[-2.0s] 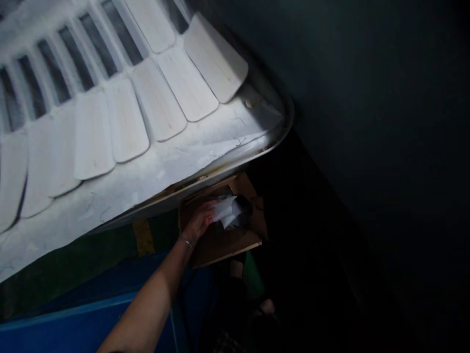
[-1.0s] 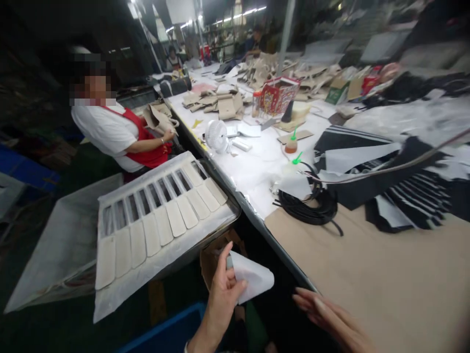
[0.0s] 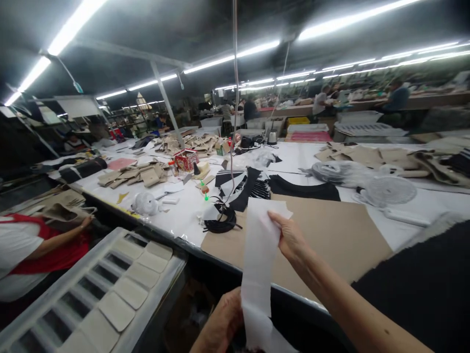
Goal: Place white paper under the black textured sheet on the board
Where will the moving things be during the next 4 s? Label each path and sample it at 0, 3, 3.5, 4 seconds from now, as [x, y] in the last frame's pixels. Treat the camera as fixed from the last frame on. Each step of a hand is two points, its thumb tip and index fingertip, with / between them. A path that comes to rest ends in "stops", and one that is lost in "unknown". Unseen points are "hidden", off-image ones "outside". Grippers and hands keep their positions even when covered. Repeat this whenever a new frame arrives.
curved white paper strip: [258, 270] [247, 267] [285, 259] [313, 273]
right hand: [269, 213]/[270, 209] [318, 230]/[322, 238] [341, 241]/[337, 249] unknown

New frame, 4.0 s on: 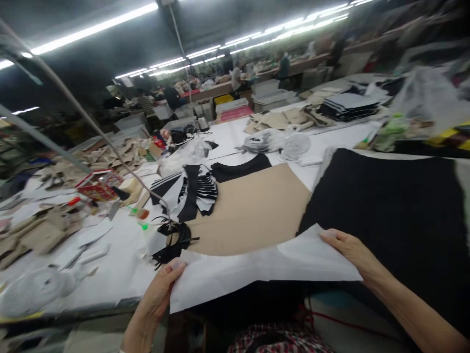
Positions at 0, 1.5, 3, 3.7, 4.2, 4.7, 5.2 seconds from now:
curved white paper strip: [261, 267] [370, 301] [360, 295] [370, 302] [366, 297] [364, 293] [367, 291]
left hand: [189, 263]/[193, 261] [307, 243]/[301, 246] [313, 261]/[316, 255] [313, 262]/[317, 254] [315, 263]/[320, 254] [349, 293]/[371, 297] [351, 304]/[373, 302]

